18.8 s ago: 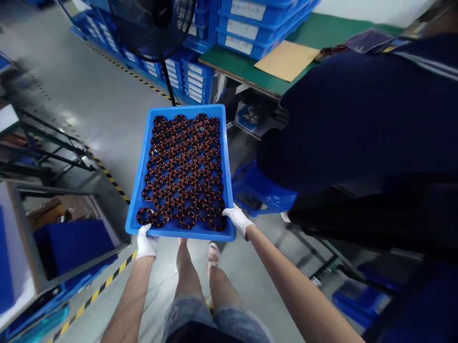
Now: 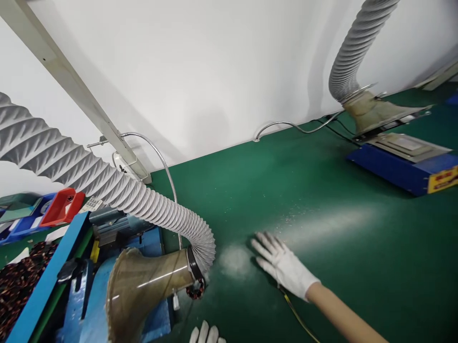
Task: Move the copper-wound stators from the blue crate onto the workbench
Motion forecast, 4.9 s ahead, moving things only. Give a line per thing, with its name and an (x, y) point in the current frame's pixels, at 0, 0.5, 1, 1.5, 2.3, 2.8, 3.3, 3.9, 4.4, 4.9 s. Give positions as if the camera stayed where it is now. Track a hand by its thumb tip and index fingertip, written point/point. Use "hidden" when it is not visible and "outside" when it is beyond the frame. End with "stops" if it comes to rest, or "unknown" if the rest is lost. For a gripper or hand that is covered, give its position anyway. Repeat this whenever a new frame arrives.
right hand: (260, 252)/(254, 236) (277, 210)/(280, 201) unknown

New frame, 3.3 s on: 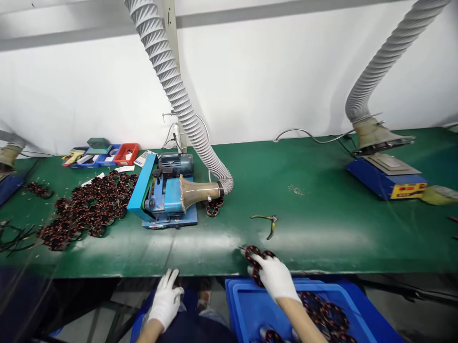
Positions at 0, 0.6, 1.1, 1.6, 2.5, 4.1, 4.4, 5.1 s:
bunch of copper-wound stators: (258, 262) (230, 208) (230, 208) (230, 208) (230, 208) hidden hidden hidden
bunch of copper-wound stators: hidden outside outside (250, 285) (226, 211) stops
bunch of copper-wound stators: hidden hidden hidden hidden (312, 300) (276, 322) (264, 316) (267, 285)
left hand: (175, 295)/(182, 294) (170, 297)/(176, 292) (174, 291)/(177, 283) (173, 290)/(179, 283) (172, 289)/(177, 283) (174, 288)/(176, 282) (175, 289)/(177, 282) (177, 291)/(179, 284)
right hand: (257, 265)/(254, 257) (267, 283)/(267, 278) outside/(267, 342) unknown

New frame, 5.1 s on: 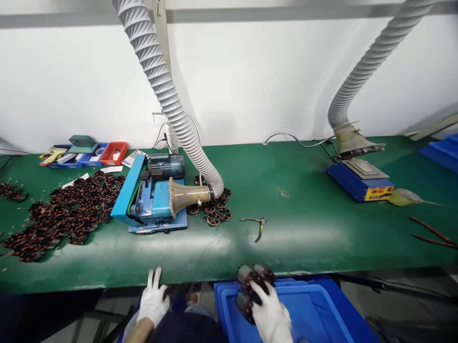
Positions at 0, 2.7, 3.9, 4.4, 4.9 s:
bunch of copper-wound stators: (253, 288) (224, 218) hidden hidden hidden
left hand: (164, 299)/(167, 291) (164, 295)/(166, 292) (167, 289)/(166, 287) (166, 290)/(165, 288) (165, 294)/(166, 289)

